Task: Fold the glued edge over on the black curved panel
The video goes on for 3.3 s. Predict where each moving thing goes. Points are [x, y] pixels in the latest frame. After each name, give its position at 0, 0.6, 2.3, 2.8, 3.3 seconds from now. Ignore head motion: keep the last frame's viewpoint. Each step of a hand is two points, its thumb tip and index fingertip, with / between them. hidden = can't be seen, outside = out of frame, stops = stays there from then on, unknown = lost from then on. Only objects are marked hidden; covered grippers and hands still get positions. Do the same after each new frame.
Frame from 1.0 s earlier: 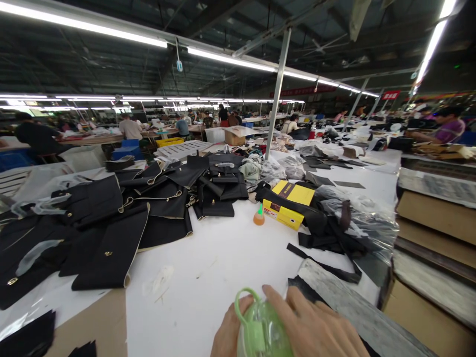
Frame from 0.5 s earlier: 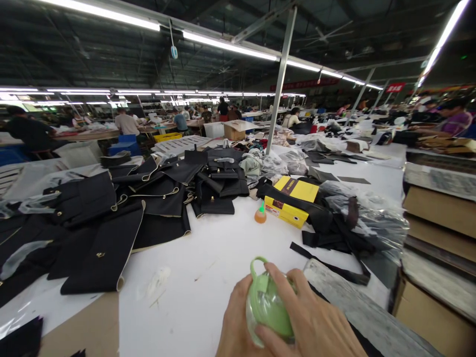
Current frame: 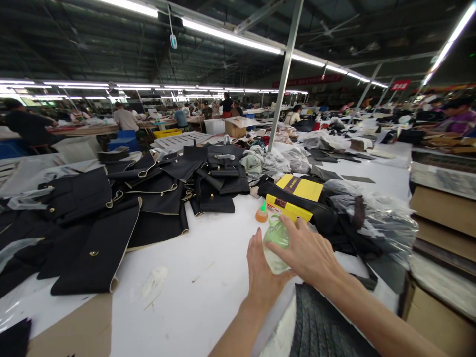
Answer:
clear water bottle with green lid: [277, 245] [291, 215] [292, 225] stops
left hand: [289, 267]/[259, 233] [226, 287]/[223, 273] [206, 356]/[211, 340] outside unknown
right hand: [273, 236]/[281, 217] [285, 204]/[298, 199] unknown

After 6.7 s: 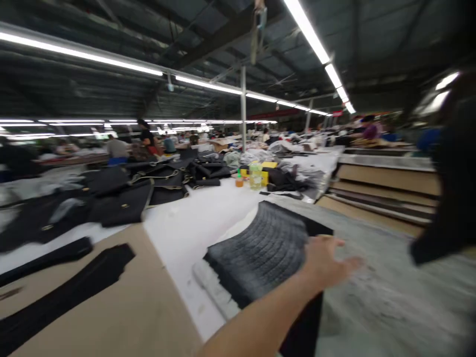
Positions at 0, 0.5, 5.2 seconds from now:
black curved panel with glued edge: [297, 245] [207, 294] hidden

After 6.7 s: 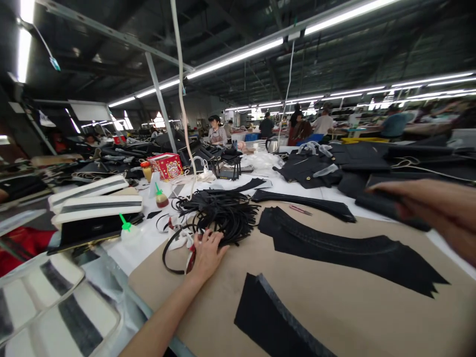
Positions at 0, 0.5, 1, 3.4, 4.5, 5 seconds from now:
left hand: [224, 244]/[225, 236] [370, 330]/[390, 333] [303, 310]/[302, 307] [254, 255]/[252, 236] outside outside

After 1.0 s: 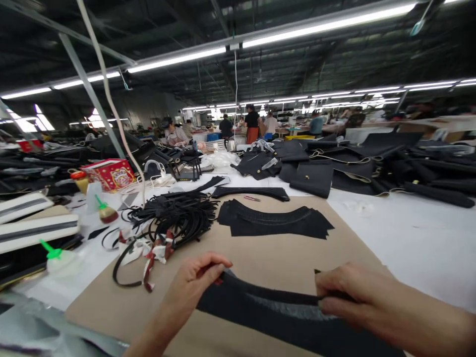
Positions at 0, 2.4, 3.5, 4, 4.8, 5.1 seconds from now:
thin black strip: [272, 293] [296, 278] [301, 335] [295, 316] stops
left hand: [226, 265]/[230, 265] [199, 240]/[199, 226] [282, 316]/[282, 323] [279, 308]/[279, 311] [270, 302]/[275, 303] [268, 302]/[274, 303]
right hand: [324, 306]/[343, 318] [284, 280]/[279, 276] [338, 349]/[327, 354] [312, 312]/[315, 323] [317, 311]/[319, 322] [318, 311]/[321, 322]

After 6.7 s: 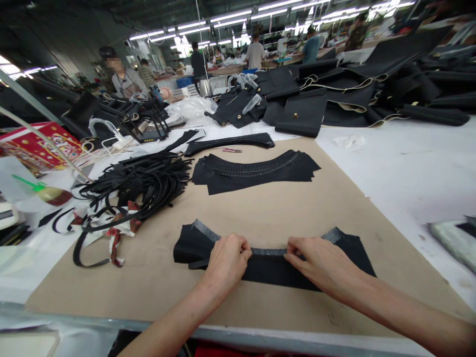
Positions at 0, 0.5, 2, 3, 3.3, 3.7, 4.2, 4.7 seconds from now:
left hand: [245, 252]/[249, 259] [247, 251]/[249, 257] [253, 252]/[264, 245] [273, 279]/[304, 268] [274, 281]/[304, 267] [271, 283]/[302, 259] [272, 281]/[304, 258] [276, 281]/[305, 259]
right hand: [292, 252]/[295, 262] [291, 251]/[296, 259] [293, 256]/[295, 250] [321, 250]/[325, 256] [314, 250]/[319, 257] [322, 250]/[325, 254] [324, 249]/[328, 255] [328, 248]/[339, 246]

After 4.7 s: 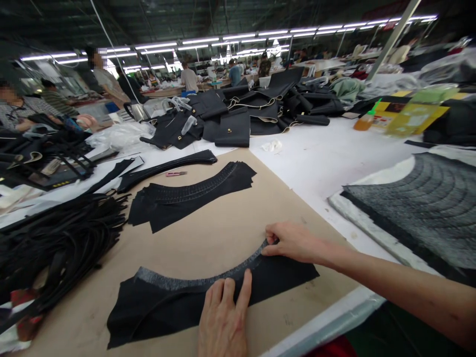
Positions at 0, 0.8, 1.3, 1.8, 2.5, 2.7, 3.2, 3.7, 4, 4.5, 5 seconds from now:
thin black strip: [222, 283] [222, 282] [222, 282] [228, 283] [209, 293] [207, 291] [206, 290] [205, 291] [204, 289] [196, 293] [193, 293]
left hand: [229, 309]/[249, 271] [230, 302]/[248, 272] [230, 299]/[247, 272] [240, 311]/[240, 278] [154, 298]/[155, 289] [158, 299]/[156, 296] [161, 293]/[156, 296] [165, 290]/[156, 290] [153, 291]/[144, 289] [135, 287]/[135, 281] [136, 286]/[130, 278]
right hand: [266, 250]/[273, 245] [279, 236]/[277, 237] [280, 233]/[279, 231] unknown

